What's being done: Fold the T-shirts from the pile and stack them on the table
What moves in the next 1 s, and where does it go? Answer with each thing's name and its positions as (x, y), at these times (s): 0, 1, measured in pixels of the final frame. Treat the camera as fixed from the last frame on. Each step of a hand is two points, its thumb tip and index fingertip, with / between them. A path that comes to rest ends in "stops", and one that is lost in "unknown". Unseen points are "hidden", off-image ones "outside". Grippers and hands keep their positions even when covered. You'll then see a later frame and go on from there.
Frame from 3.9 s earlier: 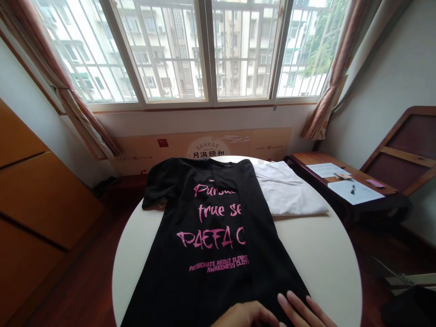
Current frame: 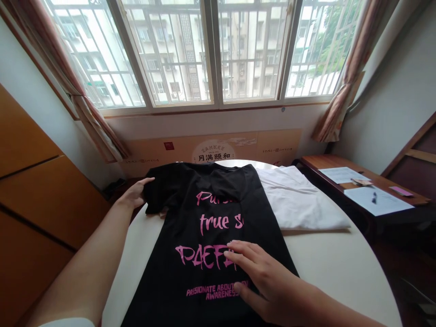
black T-shirt with pink lettering: (213, 238) (238, 226)
left hand: (158, 180)/(158, 181) (257, 158)/(256, 162)
right hand: (238, 291)/(223, 257) (243, 282)/(234, 270)

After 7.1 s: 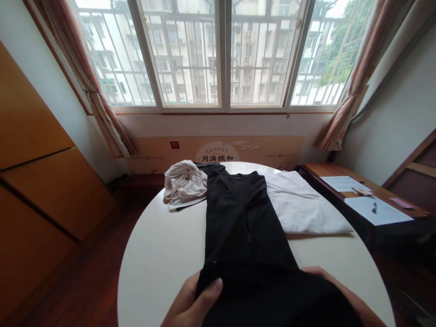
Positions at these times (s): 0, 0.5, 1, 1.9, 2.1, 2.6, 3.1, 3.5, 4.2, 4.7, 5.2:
black T-shirt with pink lettering: hidden (247, 232) (241, 206) (241, 260) (242, 260) (241, 256) (240, 258) (240, 260) (241, 261) (254, 245) (296, 188)

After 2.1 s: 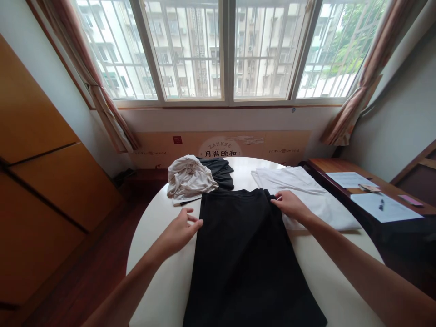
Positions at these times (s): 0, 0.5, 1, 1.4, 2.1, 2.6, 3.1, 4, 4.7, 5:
black T-shirt with pink lettering: (245, 254) (244, 251) (244, 253) (244, 256) (245, 257) (263, 244) (303, 184) (298, 192) stops
thin off-white T-shirt: (190, 179) (190, 179) (190, 179) (190, 179) (190, 179) (190, 179) (190, 179) (190, 179) (191, 189) (224, 250)
left hand: (205, 220)/(195, 210) (211, 198)/(212, 198) (210, 199)/(210, 200) (208, 199)/(210, 201) (211, 201)/(205, 206) (226, 190)/(222, 191) (272, 168)/(264, 170) (232, 194)/(233, 187) (219, 177)/(219, 177) (257, 225)/(252, 229)
right hand: (271, 199)/(273, 202) (266, 194)/(265, 192) (252, 215)/(269, 217) (269, 226)/(274, 223) (254, 200)/(268, 204) (279, 188)/(277, 186) (310, 153)/(319, 149) (283, 192)/(290, 180) (260, 211)/(264, 190) (254, 229)/(257, 231)

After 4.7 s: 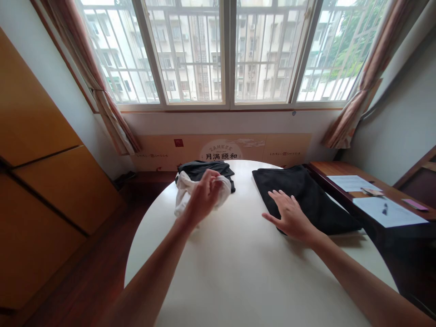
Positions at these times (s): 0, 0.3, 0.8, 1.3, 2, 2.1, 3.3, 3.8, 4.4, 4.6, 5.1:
thin off-white T-shirt: (192, 193) (225, 256) (239, 242) (246, 227) (247, 212) (245, 220) (259, 228) (252, 226) (252, 202) (253, 205) (249, 208)
left hand: (220, 182)/(220, 181) (259, 231)/(253, 234) (209, 229)/(218, 220) (206, 197)/(206, 201) (196, 187)/(198, 188) (199, 190)/(201, 189) (182, 204)/(186, 202) (199, 194)/(198, 196) (212, 157)/(210, 154) (245, 228)/(245, 221) (202, 204)/(205, 209)
right hand: (262, 216)/(266, 194) (256, 235)/(259, 237) (283, 214)/(287, 219) (301, 199)/(298, 188) (296, 191)/(299, 196) (298, 189)/(292, 191) (323, 201)/(326, 203) (275, 199)/(275, 200) (257, 165)/(260, 153) (265, 213)/(260, 199) (303, 238)/(316, 256)

